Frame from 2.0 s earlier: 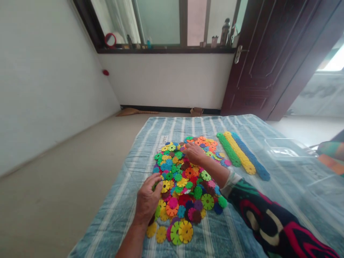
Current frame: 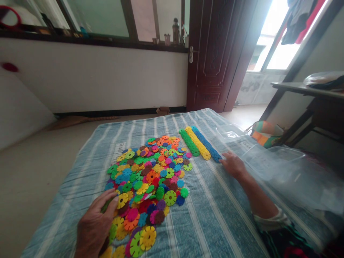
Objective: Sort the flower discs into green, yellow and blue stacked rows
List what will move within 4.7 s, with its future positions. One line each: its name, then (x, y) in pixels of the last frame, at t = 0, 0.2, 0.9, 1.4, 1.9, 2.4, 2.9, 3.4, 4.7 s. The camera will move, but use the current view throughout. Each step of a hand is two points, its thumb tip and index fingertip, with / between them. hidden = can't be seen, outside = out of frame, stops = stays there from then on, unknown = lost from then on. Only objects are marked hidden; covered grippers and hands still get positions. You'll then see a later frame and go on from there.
blue flower disc: hidden hidden hidden hidden hidden (125, 203) (126, 205) (123, 197) (220, 157)
left hand: (117, 199)/(117, 195) (117, 199)/(117, 195) (116, 200)/(118, 197) (117, 203)/(119, 199) (120, 202)/(125, 199) (115, 202)/(121, 197) (123, 205)/(121, 198) (122, 202)/(124, 199) (155, 203)/(156, 203)
right hand: (221, 159)/(221, 159) (220, 162)/(222, 162) (220, 163)/(221, 161) (176, 170)/(177, 172) (153, 186)/(153, 182) (155, 207)/(155, 204) (165, 197)/(167, 199) (166, 196)/(167, 201) (223, 155)/(222, 158)

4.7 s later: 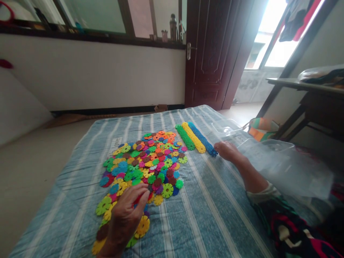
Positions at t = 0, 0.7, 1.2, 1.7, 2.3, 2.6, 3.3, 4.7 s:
left hand: (147, 193)/(149, 193) (148, 193)/(150, 194) (147, 194)/(150, 195) (148, 194)/(150, 194) (148, 195)/(149, 194) (148, 194)/(149, 194) (148, 194)/(150, 194) (148, 197)/(153, 200)
right hand: (217, 149)/(216, 153) (214, 157)/(214, 152) (209, 152)/(208, 148) unknown

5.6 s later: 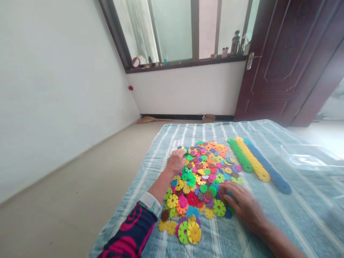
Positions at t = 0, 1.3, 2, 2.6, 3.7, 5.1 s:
blue flower disc: hidden (187, 150) (223, 186) (274, 171) (287, 185) (287, 185)
left hand: (183, 159)/(188, 155) (184, 149)/(188, 148) (223, 188)/(220, 187) (225, 188)/(222, 187) (223, 190)/(225, 190) (229, 194)/(231, 196)
right hand: (225, 196)/(221, 188) (224, 191)/(220, 187) (227, 188)/(222, 187) (276, 171)/(269, 171) (287, 184)/(284, 175) (295, 183)/(290, 188)

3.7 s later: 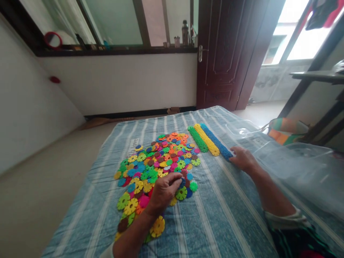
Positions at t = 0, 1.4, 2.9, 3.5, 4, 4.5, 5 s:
left hand: (182, 180)/(185, 179) (187, 182)/(189, 183) (208, 141)/(210, 139) (210, 137)/(212, 139) (210, 138)/(211, 139) (210, 137)/(211, 138) (211, 144)/(210, 140)
right hand: (231, 157)/(229, 151) (235, 154)/(233, 159) (221, 145)/(219, 145) (219, 144)/(217, 144) (218, 142)/(216, 142) stops

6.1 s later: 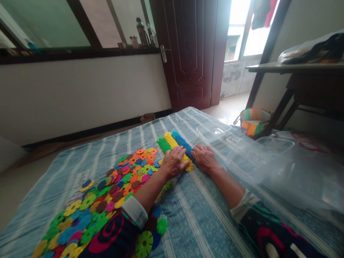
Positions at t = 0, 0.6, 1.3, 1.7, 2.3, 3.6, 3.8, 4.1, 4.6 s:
left hand: (188, 162)/(186, 150) (189, 161)/(188, 149) (188, 162)/(187, 150) (189, 162)/(187, 150) (185, 167)/(184, 156) (179, 177)/(178, 171) (178, 181)/(178, 176) (181, 181)/(182, 176) (180, 183)/(181, 179)
right hand: (192, 152)/(193, 153) (191, 151)/(194, 153) (192, 150)/(194, 153) (192, 152)/(195, 155) (200, 156)/(201, 161) (190, 166)/(191, 159) (188, 168)/(190, 162) (190, 167)/(190, 163) (190, 165)/(189, 162)

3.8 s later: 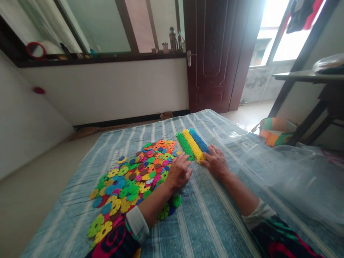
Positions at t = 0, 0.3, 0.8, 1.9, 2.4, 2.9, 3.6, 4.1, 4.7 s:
left hand: (191, 170)/(192, 165) (194, 170)/(195, 167) (193, 172)/(194, 169) (199, 155)/(198, 151) (198, 153)/(197, 150) (198, 154)/(197, 150) (198, 154)/(199, 150) (189, 151)/(192, 146) (191, 160)/(189, 155)

